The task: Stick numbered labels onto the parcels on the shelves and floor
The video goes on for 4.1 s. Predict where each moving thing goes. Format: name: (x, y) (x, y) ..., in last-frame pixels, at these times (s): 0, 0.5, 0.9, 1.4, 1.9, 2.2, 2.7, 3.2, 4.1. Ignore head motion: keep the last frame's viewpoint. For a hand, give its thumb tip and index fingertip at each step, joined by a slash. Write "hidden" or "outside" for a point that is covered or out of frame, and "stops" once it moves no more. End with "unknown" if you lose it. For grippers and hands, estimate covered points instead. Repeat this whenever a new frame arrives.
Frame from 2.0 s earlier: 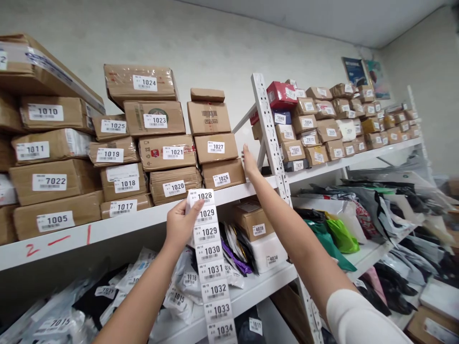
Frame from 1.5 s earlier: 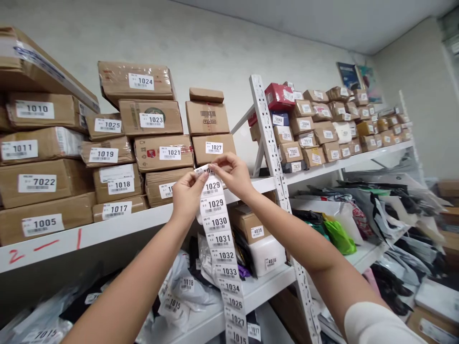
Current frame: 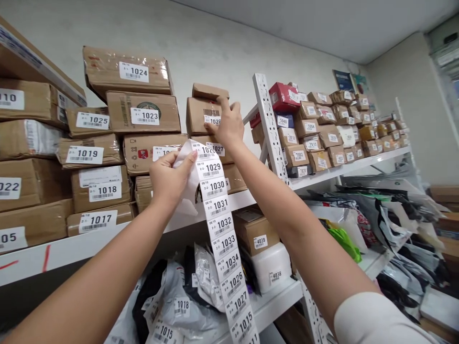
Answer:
strip of numbered labels: (221, 218) (217, 226) (217, 216) (211, 165) (218, 186) (266, 229) outside outside outside
flat brown cardboard box: (209, 93) (209, 93) (209, 93) (209, 93) (226, 74) (266, 143) (257, 215) (243, 234) (240, 234)
white label 1029: (206, 151) (210, 156) (212, 149) (235, 98) (267, 127) (298, 177) (295, 311) outside (270, 342)
left hand: (198, 152)/(193, 160) (200, 156)/(199, 158) (207, 143)/(204, 160) (211, 102)/(199, 88) (229, 76)/(211, 66) (251, 165)/(260, 149) (231, 283)/(256, 275) outside/(233, 329) (205, 341)/(237, 325)
right hand: (208, 121)/(217, 106) (205, 155)/(206, 151) (214, 146)/(218, 145) (242, 97)/(238, 97) (274, 128)/(273, 125) (309, 184)/(315, 180) (318, 328)/(325, 333) outside outside

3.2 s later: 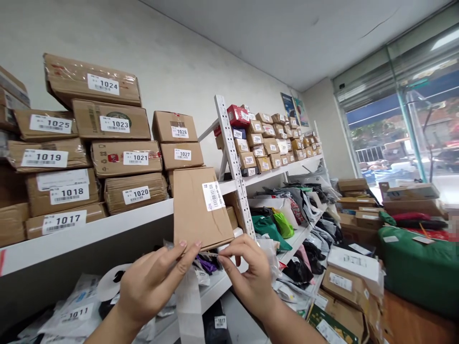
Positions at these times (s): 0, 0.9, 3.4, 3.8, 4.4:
strip of numbered labels: (188, 306) (192, 300) hidden outside outside
flat brown cardboard box: (201, 207) (199, 207) (166, 110) hidden hidden
white label 1029: (217, 252) (210, 246) (170, 110) hidden hidden
right hand: (223, 257)/(220, 257) (220, 248)/(218, 246) (173, 118)/(174, 105) outside/(152, 326) outside/(198, 329)

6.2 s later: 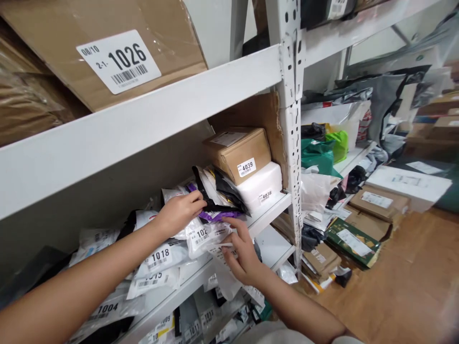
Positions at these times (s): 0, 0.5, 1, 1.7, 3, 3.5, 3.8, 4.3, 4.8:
strip of numbered labels: (226, 269) (219, 262) (225, 260) (231, 252) (219, 238) (218, 225) (216, 230) (218, 237) (225, 244)
purple mailer bag: (209, 212) (204, 210) (208, 212) (210, 215) (201, 217) stops
black mailer bag: (209, 196) (212, 194) (209, 192) (207, 189) (204, 186) (203, 183) stops
white mailer envelope: (214, 189) (214, 189) (214, 189) (214, 189) (215, 179) (214, 179) (212, 178) (211, 180) (218, 183)
left hand: (201, 207)/(203, 208) (199, 198)/(209, 184) (199, 202)/(202, 196) (201, 206)/(200, 208) (200, 208)/(208, 203) (201, 209)/(205, 210) (200, 205)/(207, 202) (198, 208)/(204, 200) (203, 198)/(213, 192)
right hand: (227, 249)/(226, 247) (215, 242)/(212, 239) (214, 234)/(212, 233) (224, 223)/(222, 225) (217, 209)/(216, 213) (217, 202)/(214, 201) (215, 200)/(209, 199) (215, 199)/(210, 198) (211, 203)/(214, 212)

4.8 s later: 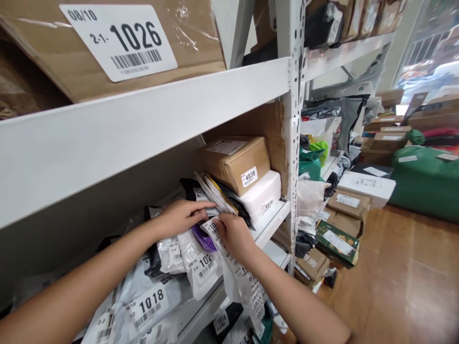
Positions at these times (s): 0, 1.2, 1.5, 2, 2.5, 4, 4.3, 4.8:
strip of numbered labels: (238, 269) (238, 260) (237, 264) (233, 255) (231, 250) (224, 237) (232, 245) (239, 273)
black mailer bag: (197, 199) (199, 192) (199, 193) (201, 192) (203, 190) (203, 188) (202, 190) (200, 197)
left hand: (206, 215)/(215, 206) (209, 208)/(213, 204) (206, 213)/(216, 204) (206, 209)/(216, 204) (211, 212)/(219, 204) (211, 210)/(218, 203) (209, 211)/(216, 203) (212, 223)/(219, 207)
right hand: (216, 220)/(220, 230) (217, 217)/(226, 230) (216, 219)/(225, 233) (216, 216)/(227, 228) (222, 215)/(223, 224) (222, 211)/(220, 220) (217, 214)/(227, 225) (213, 220)/(225, 232)

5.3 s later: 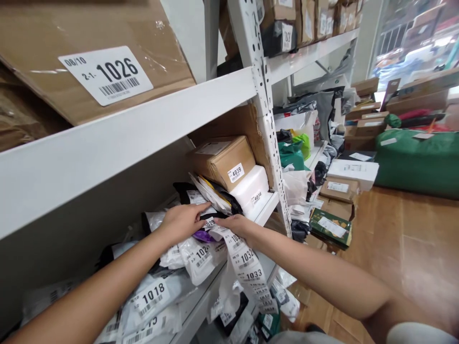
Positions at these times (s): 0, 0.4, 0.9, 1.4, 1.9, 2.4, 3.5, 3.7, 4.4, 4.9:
strip of numbered labels: (247, 266) (262, 266) (252, 271) (240, 265) (230, 249) (236, 255) (234, 255) (233, 257) (251, 254) (239, 250)
black mailer bag: (192, 199) (212, 214) (192, 186) (192, 186) (192, 186) (192, 186) (192, 186) (192, 186) hidden hidden
white mailer envelope: (210, 195) (210, 198) (211, 204) (211, 211) (205, 198) (207, 199) (208, 196) (207, 196) (211, 207) (203, 194)
left hand: (204, 219)/(211, 206) (209, 210)/(207, 204) (210, 213)/(210, 218) (200, 218)/(214, 212) (203, 222)/(216, 217) (214, 214)/(212, 212) (209, 208)/(203, 212) (209, 208)/(203, 212) (207, 211)/(204, 207) (210, 219)/(213, 220)
right hand: (210, 221)/(220, 230) (237, 240)/(241, 243) (230, 235)/(236, 230) (213, 242)/(228, 236) (218, 218)/(215, 215) (217, 214)/(216, 221) (215, 209)/(220, 219) (217, 210)/(219, 217) (237, 230)/(245, 235) (225, 224)/(222, 228)

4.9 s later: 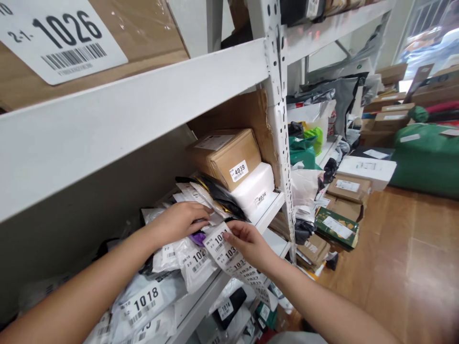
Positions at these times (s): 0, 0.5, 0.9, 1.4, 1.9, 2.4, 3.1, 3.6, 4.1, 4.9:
strip of numbered labels: (238, 265) (229, 269) (229, 273) (245, 274) (249, 266) (227, 269) (238, 280) (251, 263) (238, 259) (245, 269)
white mailer envelope: (197, 201) (181, 197) stops
yellow mailer envelope: (219, 201) (219, 201) (219, 201) (219, 201) (211, 199) (210, 199) (215, 200) (214, 208) (189, 194) (188, 195)
left hand: (208, 223)/(211, 223) (206, 213)/(218, 210) (213, 211)/(207, 214) (213, 209)/(208, 210) (212, 216)/(209, 215) (208, 210)/(214, 213) (216, 208)/(210, 211) (213, 209)/(212, 204) (212, 212)/(222, 209) (223, 209)/(214, 211)
right hand: (223, 233)/(220, 236) (210, 220)/(213, 232) (214, 208)/(218, 219) (218, 223)/(226, 231) (237, 241)/(235, 239) (218, 215)/(219, 225) (221, 216)/(230, 230) (243, 240)/(248, 242) (223, 222)/(222, 228) (225, 214)/(227, 224)

